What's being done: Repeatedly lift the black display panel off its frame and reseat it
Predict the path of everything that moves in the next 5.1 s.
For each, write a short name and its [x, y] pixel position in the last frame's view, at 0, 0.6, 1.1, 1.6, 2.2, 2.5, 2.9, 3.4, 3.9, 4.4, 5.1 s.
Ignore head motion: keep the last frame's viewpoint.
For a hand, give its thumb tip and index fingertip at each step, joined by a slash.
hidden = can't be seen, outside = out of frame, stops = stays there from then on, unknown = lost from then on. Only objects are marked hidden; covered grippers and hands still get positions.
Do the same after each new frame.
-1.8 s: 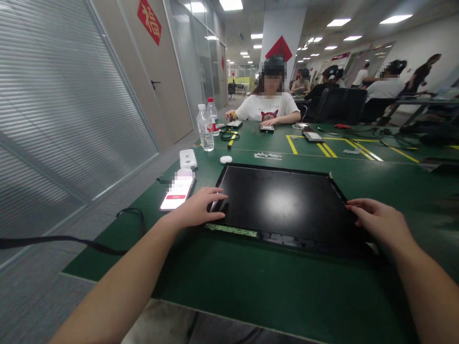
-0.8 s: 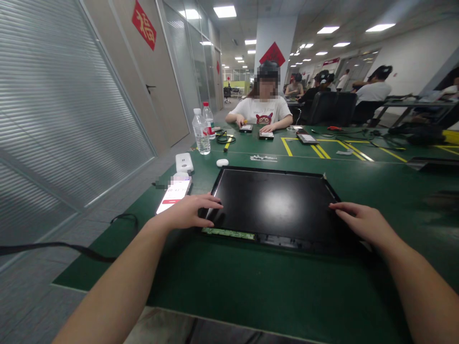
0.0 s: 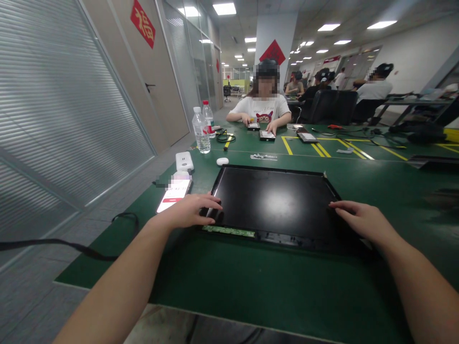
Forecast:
left hand: [212, 222]/[222, 210] [216, 221]/[222, 205] [219, 203]/[220, 193] [211, 199]/[212, 193] [208, 199]/[211, 195] [208, 199]/[211, 195] [208, 199]/[213, 195] [213, 194]/[220, 187] [216, 194]/[216, 185] [217, 192]/[207, 181] [221, 193]/[220, 184]
right hand: [334, 209]/[329, 209] [334, 209]/[330, 209] [345, 205]/[339, 205] [344, 211]/[336, 209] [349, 218]/[336, 207] [349, 219]/[336, 206] unknown

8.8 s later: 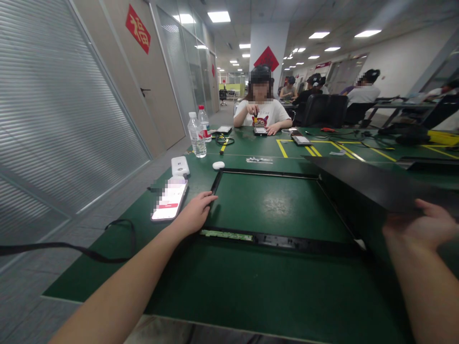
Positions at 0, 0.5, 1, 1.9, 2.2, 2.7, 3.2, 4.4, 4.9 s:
black display panel: hidden hidden [377, 193] [377, 191] [360, 188] [331, 183] [286, 191] [269, 197] [271, 199]
left hand: [212, 208]/[220, 200] [207, 212]/[218, 199] [208, 212]/[219, 201] [209, 210]/[219, 201] [210, 210]/[219, 200] [208, 189]/[211, 184] [195, 182]/[207, 177] [205, 193]/[209, 179] [212, 194]/[212, 183]

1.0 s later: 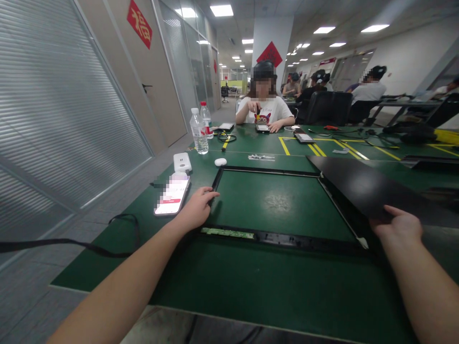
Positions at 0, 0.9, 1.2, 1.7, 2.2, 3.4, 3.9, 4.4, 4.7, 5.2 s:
black display panel: [380, 191] [380, 189] [363, 186] [334, 181] [288, 188] [271, 194] [273, 196] [271, 191] [269, 192] [265, 193]
left hand: [210, 208]/[221, 197] [211, 206]/[221, 198] [212, 206]/[221, 197] [210, 185]/[213, 180] [197, 177]/[210, 173] [208, 189]/[211, 175] [214, 190]/[214, 179] [212, 187]/[213, 174] [212, 188]/[212, 174] [209, 185]/[210, 173]

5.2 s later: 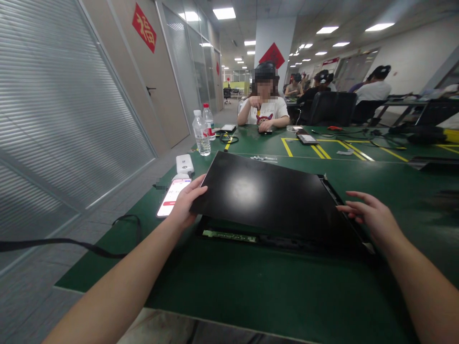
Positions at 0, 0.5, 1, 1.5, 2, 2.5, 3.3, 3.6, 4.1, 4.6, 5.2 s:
black display panel: [267, 195] [273, 199] [277, 200] [277, 200] [276, 199] [277, 200] [277, 199] [277, 199] [277, 205] stops
left hand: [210, 188]/[211, 175] [218, 194]/[218, 180] [220, 196]/[221, 183] [218, 195]/[220, 183] [219, 195]/[219, 182] [221, 195]/[221, 184] [220, 195]/[220, 184] [219, 193]/[219, 183] [218, 203]/[217, 194] [216, 204]/[215, 196] [219, 206]/[218, 199]
right hand: [343, 203]/[343, 194] [346, 203]/[346, 196] [342, 205]/[345, 199] [341, 205]/[343, 200] [342, 206]/[343, 201] [342, 206]/[342, 202] [343, 207]/[341, 210] stops

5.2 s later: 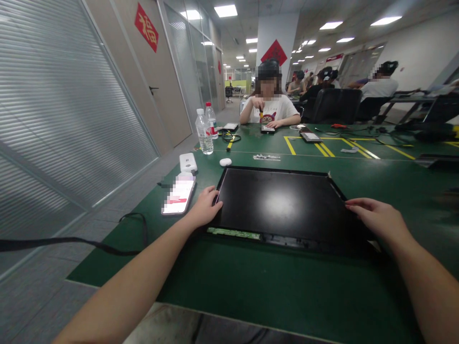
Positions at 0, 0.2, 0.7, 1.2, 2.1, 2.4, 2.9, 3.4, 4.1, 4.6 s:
left hand: [223, 204]/[222, 197] [221, 203]/[221, 197] [222, 202]/[222, 195] [224, 203]/[223, 196] [219, 226]/[227, 209] [219, 225]/[227, 208] [218, 226]/[229, 210] [229, 250]/[243, 208] [230, 248]/[243, 214] [231, 212]/[231, 194]
right hand: [349, 205]/[347, 207] [349, 205]/[347, 207] [348, 205]/[347, 206] [348, 206]/[347, 206] [349, 205]/[345, 206] [337, 211]/[331, 204] [337, 211]/[331, 206] [330, 211]/[323, 202] [332, 211]/[325, 203] [338, 207]/[332, 202]

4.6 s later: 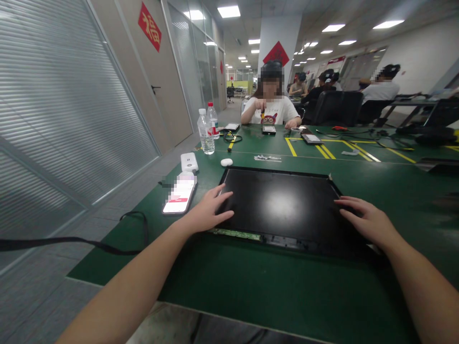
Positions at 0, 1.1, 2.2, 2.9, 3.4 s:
left hand: [232, 212]/[232, 194] [216, 194]/[224, 191] [221, 193]/[213, 182] [228, 193]/[227, 184] [221, 194]/[226, 185]
right hand: [339, 209]/[332, 204] [353, 213]/[342, 209] stops

